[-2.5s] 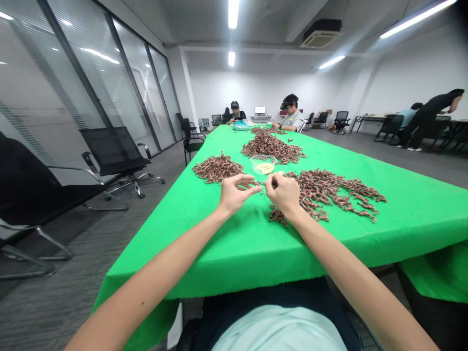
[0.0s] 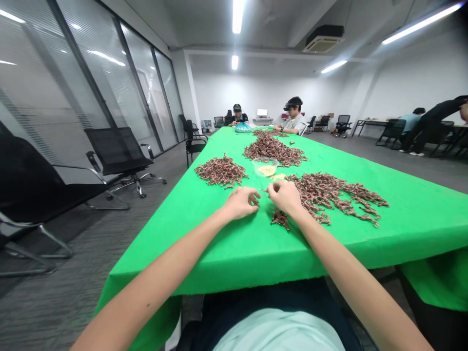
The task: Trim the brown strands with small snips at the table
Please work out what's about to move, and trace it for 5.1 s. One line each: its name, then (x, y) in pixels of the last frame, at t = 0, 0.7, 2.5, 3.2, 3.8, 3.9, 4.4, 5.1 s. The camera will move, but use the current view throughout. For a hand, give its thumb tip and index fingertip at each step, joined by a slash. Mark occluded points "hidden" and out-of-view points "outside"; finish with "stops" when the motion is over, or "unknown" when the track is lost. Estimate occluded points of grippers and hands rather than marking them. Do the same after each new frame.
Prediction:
brown twisted strand: (253, 200) (238, 201) (240, 197) (253, 198) (255, 197) (256, 197) (256, 192) (258, 185)
left hand: (257, 210)/(259, 201) (237, 203)/(239, 196) (244, 202)/(244, 199) (255, 204)/(255, 200) (260, 200)/(253, 198) (261, 199)/(256, 193) (258, 193)/(255, 187) (260, 191)/(260, 185)

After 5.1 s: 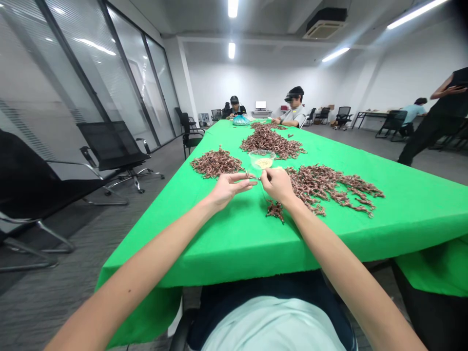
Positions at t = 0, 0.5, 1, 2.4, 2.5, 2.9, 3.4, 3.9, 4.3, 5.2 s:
small metal snips: (263, 178) (262, 179) (262, 180) (262, 178) (261, 179) (261, 178) (264, 176) (276, 166) stops
brown twisted strand: (252, 177) (252, 178) (251, 178) (245, 179) (245, 179) (246, 179) (238, 183) hidden hidden hidden
left hand: (253, 183)/(254, 178) (253, 185)/(255, 179) (253, 184)/(254, 179) (251, 182)/(247, 178) (251, 181)/(246, 178) (252, 184)/(246, 181) (244, 188)/(240, 188) (223, 173)/(222, 173) (237, 180)/(234, 178) (243, 184)/(242, 181)
right hand: (263, 173)/(264, 182) (262, 173)/(264, 184) (261, 175)/(264, 186) (263, 173)/(266, 185) (262, 173)/(265, 185) (263, 172)/(265, 183) (266, 170)/(266, 184) (281, 158)/(274, 174) (279, 159)/(274, 175) (278, 162)/(274, 178)

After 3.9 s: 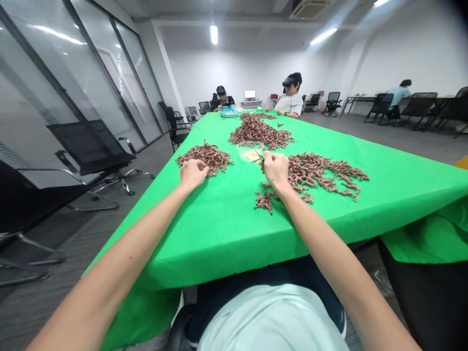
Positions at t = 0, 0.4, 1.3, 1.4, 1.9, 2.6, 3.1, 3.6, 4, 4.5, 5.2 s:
small metal snips: (262, 158) (261, 159) (260, 161) (261, 160) (262, 160) (261, 160) (261, 160) (260, 161) (258, 162) (252, 169) (250, 167)
brown twisted strand: hidden hidden hidden hidden (261, 202) (260, 203) (258, 198) (237, 182) (235, 177) (231, 173) (238, 174)
left hand: (210, 169)/(208, 169) (224, 176)/(222, 173) (230, 179)/(229, 176) (237, 182)/(236, 178) (261, 214)/(267, 195) (259, 205)/(248, 196) (256, 198)/(244, 195) (254, 182)/(239, 184) (241, 172)/(234, 173) (238, 180)/(234, 173) (239, 180)/(236, 176)
right hand: (265, 150)/(260, 166) (264, 150)/(260, 168) (263, 153)/(260, 170) (263, 154)/(261, 169) (264, 154)/(261, 169) (265, 154)/(262, 169) (264, 155)/(261, 169) (262, 155)/(260, 170) (260, 156)/(259, 171) (253, 165)/(256, 179) (251, 164)/(254, 177)

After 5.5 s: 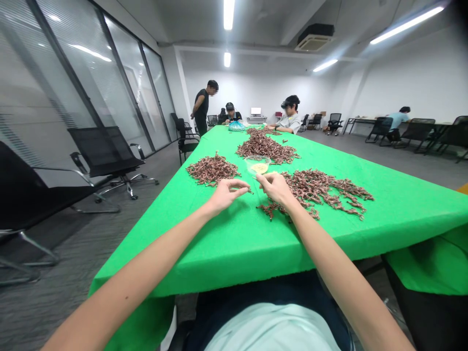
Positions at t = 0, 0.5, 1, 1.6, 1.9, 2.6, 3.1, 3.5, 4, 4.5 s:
small metal snips: (258, 178) (259, 183) (260, 181) (269, 177) (269, 176) (264, 182) (257, 187) (262, 183) (264, 188) (262, 190)
brown twisted strand: (249, 190) (241, 190) (242, 197) (244, 198) (242, 198) (247, 196) (246, 182) (245, 179) (250, 186) (249, 187)
left hand: (251, 191)/(250, 189) (246, 188)/(240, 184) (250, 204)/(248, 195) (246, 202)/(246, 197) (244, 200)/(245, 200) (253, 199)/(249, 194) (248, 187)/(247, 184) (246, 185)/(246, 181) (250, 191)/(253, 186) (251, 192)/(254, 187)
right hand: (256, 176)/(262, 191) (259, 176)/(263, 192) (260, 175)/(262, 184) (268, 168)/(273, 163) (269, 168)/(268, 170) (264, 177)/(266, 188) (254, 179)/(252, 190) (264, 185)/(264, 191) (264, 191)/(263, 188) (261, 193)/(262, 191)

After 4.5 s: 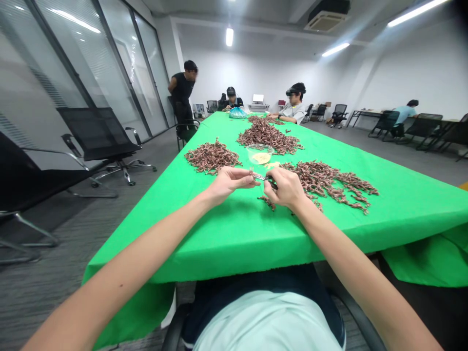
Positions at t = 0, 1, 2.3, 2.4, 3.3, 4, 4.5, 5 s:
small metal snips: (266, 179) (265, 180) (263, 179) (263, 179) (263, 179) (261, 181) (272, 173) (274, 172)
brown twisted strand: (253, 175) (252, 171) (251, 175) (251, 174) (254, 178) (253, 180) (237, 177) (213, 168)
left hand: (255, 181)/(258, 176) (256, 180)/(255, 172) (255, 180)/(253, 175) (255, 179)/(253, 175) (259, 183)/(255, 179) (257, 184)/(253, 184) (244, 184)/(238, 184) (218, 167)/(213, 161)
right hand: (265, 183)/(266, 181) (263, 181)/(264, 187) (260, 180)/(263, 180) (260, 180)/(263, 179) (260, 181)/(263, 181) (259, 184)/(265, 183) (270, 174)/(271, 178) (270, 174)/(270, 179)

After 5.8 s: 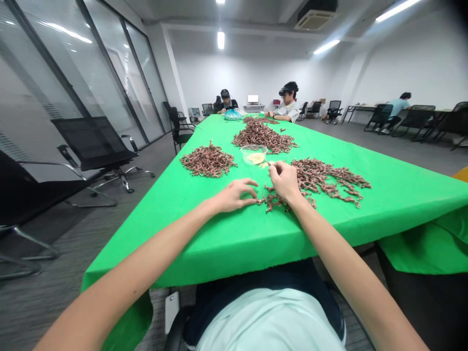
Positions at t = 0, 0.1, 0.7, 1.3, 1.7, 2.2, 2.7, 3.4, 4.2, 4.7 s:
small metal snips: (273, 167) (272, 167) (266, 167) (266, 171) (262, 175) (260, 177) (261, 176) (261, 177) (266, 171) (265, 171)
brown twisted strand: (260, 201) (255, 198) (245, 189) (241, 193) (238, 190) (238, 188) (238, 188) (238, 188) (238, 189) (237, 185)
left hand: (258, 203)/(258, 202) (253, 199)/(253, 199) (241, 190)/(244, 190) (239, 187)/(243, 190) (245, 192)/(245, 191) (245, 192)/(244, 191) (245, 191)/(242, 191) (243, 192)/(243, 188) (241, 192)/(243, 191) (236, 188)/(243, 186)
right hand: (271, 167)/(269, 174) (270, 168)/(269, 174) (266, 170)/(267, 177) (263, 174)/(264, 179) (260, 176)/(262, 181) (259, 178)/(261, 183) (260, 178)/(261, 182) (259, 178)/(261, 183) (266, 169)/(276, 154) (265, 169)/(274, 155)

